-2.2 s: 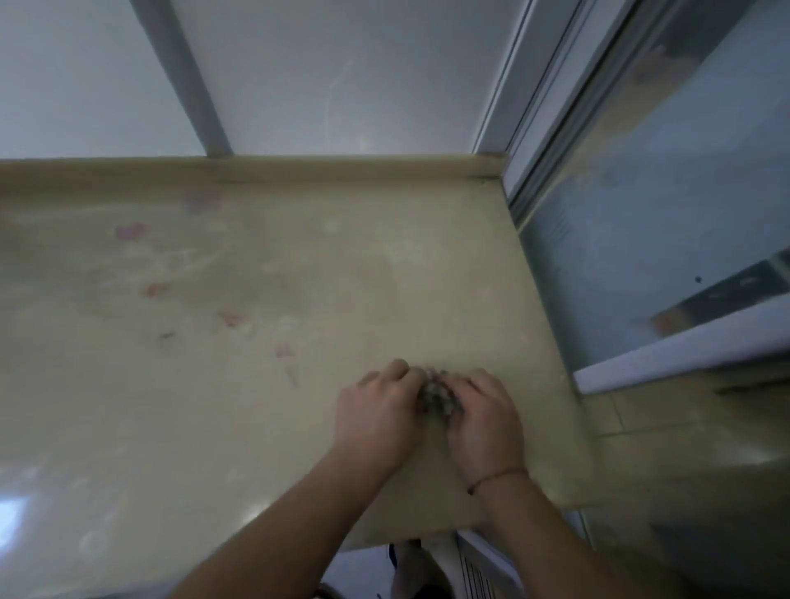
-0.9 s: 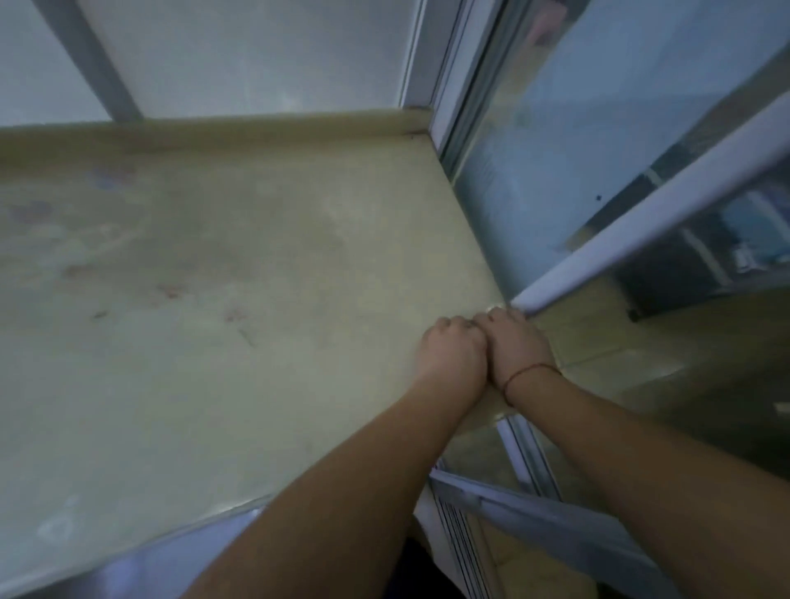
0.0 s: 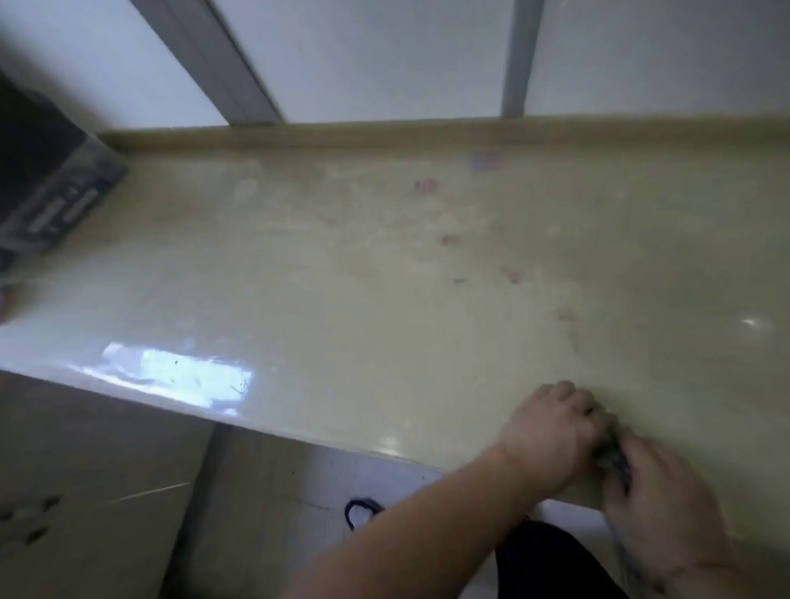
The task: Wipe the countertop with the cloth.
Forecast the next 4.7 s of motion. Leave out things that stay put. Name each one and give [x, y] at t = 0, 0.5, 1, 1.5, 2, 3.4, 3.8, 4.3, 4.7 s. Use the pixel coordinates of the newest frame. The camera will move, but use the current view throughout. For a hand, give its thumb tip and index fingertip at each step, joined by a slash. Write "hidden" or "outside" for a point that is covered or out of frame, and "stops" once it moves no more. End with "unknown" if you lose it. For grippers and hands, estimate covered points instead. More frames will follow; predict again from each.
gray and white striped cloth: [614, 455] [238, 359] [66, 320] outside [61, 341] outside outside outside outside
left hand: [593, 438]/[590, 432] [227, 357]/[236, 351] [57, 321]/[65, 320] outside [43, 364]/[43, 365] outside outside outside outside
right hand: [612, 481]/[616, 457] [246, 381]/[247, 369] [63, 312]/[76, 302] [2, 337]/outside [75, 330]/[59, 337] outside outside outside outside

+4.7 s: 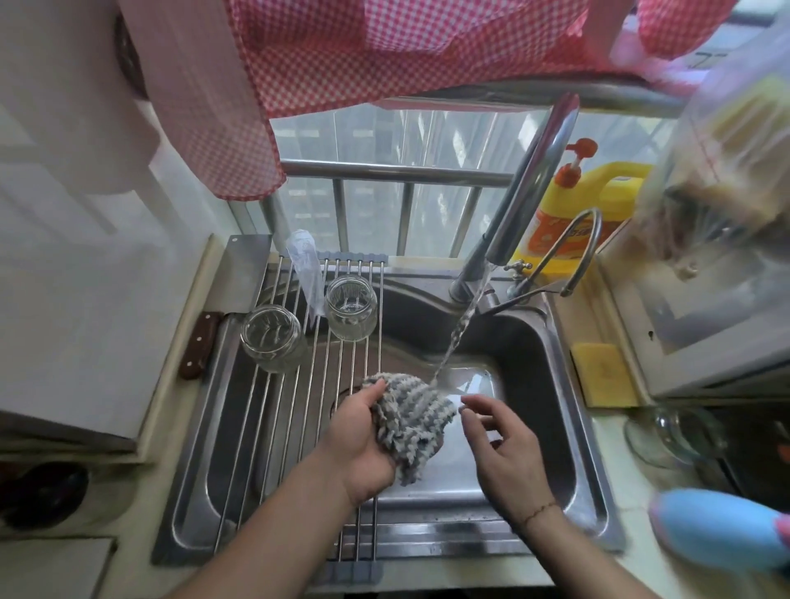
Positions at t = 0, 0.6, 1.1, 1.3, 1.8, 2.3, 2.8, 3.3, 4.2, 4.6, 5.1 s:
gray and white striped cloth: [411, 422] [404, 456] [419, 445] [428, 439] [418, 437] [416, 422] [411, 439] [415, 419] [406, 432] [414, 433] [414, 435]
left hand: [391, 381]/[432, 393] [403, 403]/[432, 426] [416, 399]/[450, 415] [432, 422]/[443, 432] [427, 415]/[439, 420] [423, 383]/[429, 392] [420, 402]/[425, 409] [422, 387]/[425, 394] [415, 395]/[437, 402] [416, 389]/[443, 401] [430, 393]/[450, 410]
right hand: [459, 414]/[459, 402] [413, 419]/[419, 430] [411, 407]/[440, 419] [442, 388]/[459, 406] [445, 437]/[441, 440] [489, 386]/[487, 385] [499, 365]/[495, 366] [535, 287]/[533, 295] [460, 400]/[453, 394] [454, 419]/[421, 383] [440, 397]/[430, 389]

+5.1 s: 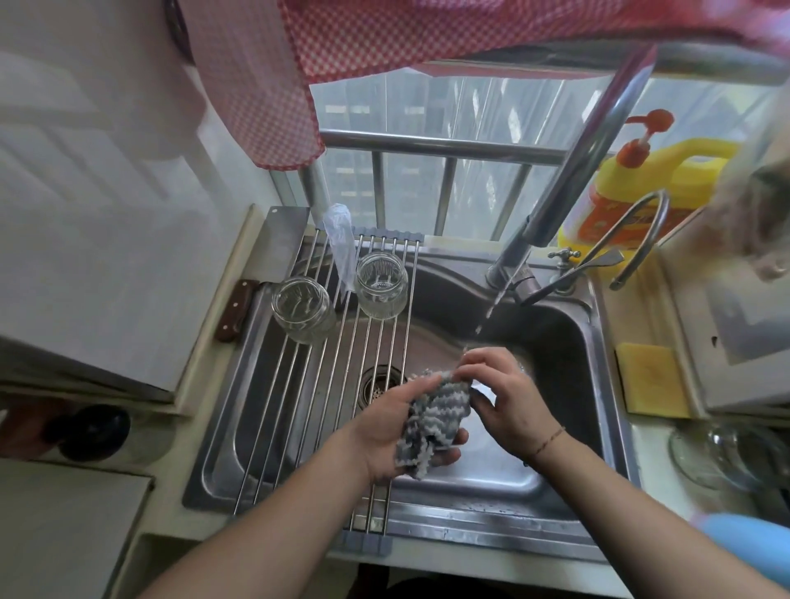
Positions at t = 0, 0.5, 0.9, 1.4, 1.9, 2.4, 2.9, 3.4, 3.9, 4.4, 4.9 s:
gray and white striped cloth: [433, 420] [474, 413] [463, 405] [469, 407] [474, 408] [486, 413] [514, 410] [484, 406] [441, 457] [437, 474] [457, 420]
left hand: [452, 379]/[472, 398] [452, 419]/[463, 397] [470, 368]/[472, 394] [474, 372]/[483, 400] [493, 380]/[489, 408] [482, 420]/[485, 419] [508, 431]/[513, 385] [482, 423]/[471, 424] [494, 461]/[510, 438] [486, 495]/[488, 484] [468, 451]/[475, 437]
right hand: [464, 384]/[454, 375] [467, 403]/[469, 396] [447, 373]/[462, 409] [472, 355]/[468, 390] [474, 353]/[466, 387] [497, 356]/[514, 379] [521, 359]/[513, 369] [498, 396]/[511, 409] [502, 461]/[468, 404] [464, 458]/[458, 430] [480, 406]/[472, 394]

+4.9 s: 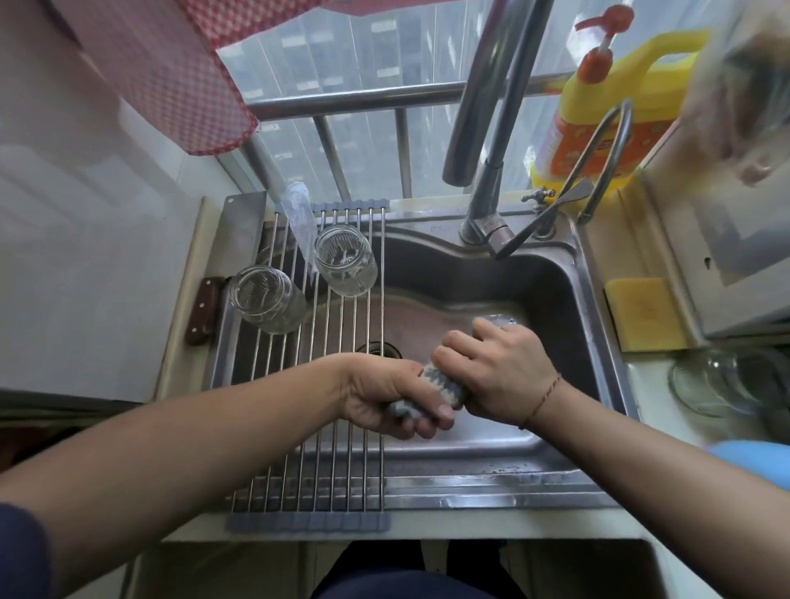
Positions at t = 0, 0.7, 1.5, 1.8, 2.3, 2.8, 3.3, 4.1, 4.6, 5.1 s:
gray and white striped cloth: [434, 389] [426, 385] [458, 360] hidden hidden hidden [466, 328] [426, 365] [484, 358] [519, 351]
left hand: [446, 420]/[453, 405] [465, 398]/[449, 381] [434, 348]/[429, 349] [437, 397]/[450, 382] [478, 431]/[458, 404] [443, 332]/[439, 334] [460, 320]/[448, 318] [449, 325]/[437, 303] [459, 326]/[459, 330] [470, 319]/[468, 303]
right hand: [458, 371]/[449, 359] [449, 338]/[438, 323] [444, 400]/[470, 380] [443, 423]/[462, 403] [461, 368]/[452, 341] [467, 346]/[465, 350] [476, 359]/[489, 349] [437, 350]/[436, 332] [483, 332]/[479, 290] [538, 323]/[514, 304]

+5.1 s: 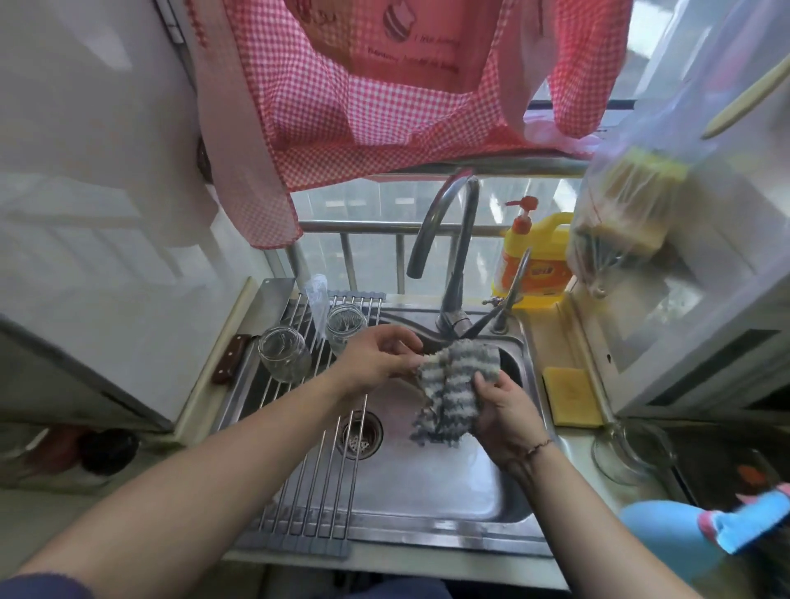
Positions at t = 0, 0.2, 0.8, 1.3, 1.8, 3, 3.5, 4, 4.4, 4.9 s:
gray and white striped cloth: [454, 390] [461, 371] [449, 387] [355, 432] [281, 475] [260, 499] [300, 472] [295, 454] stops
left hand: [422, 363]/[421, 351] [394, 329]/[401, 323] [388, 422]/[398, 404] [344, 409]/[351, 401] [231, 410]/[215, 423] [189, 415]/[184, 401] [254, 417]/[253, 402] [250, 406]/[249, 397] [224, 493]/[234, 464] [229, 482]/[230, 463]
right hand: [465, 369]/[459, 364] [505, 385]/[493, 374] [494, 357]/[522, 380] [352, 367]/[373, 365] [360, 480]/[383, 462] [369, 433]/[371, 426] [376, 458]/[377, 455] [353, 490]/[359, 489] [353, 524]/[356, 528] [352, 525]/[357, 530]

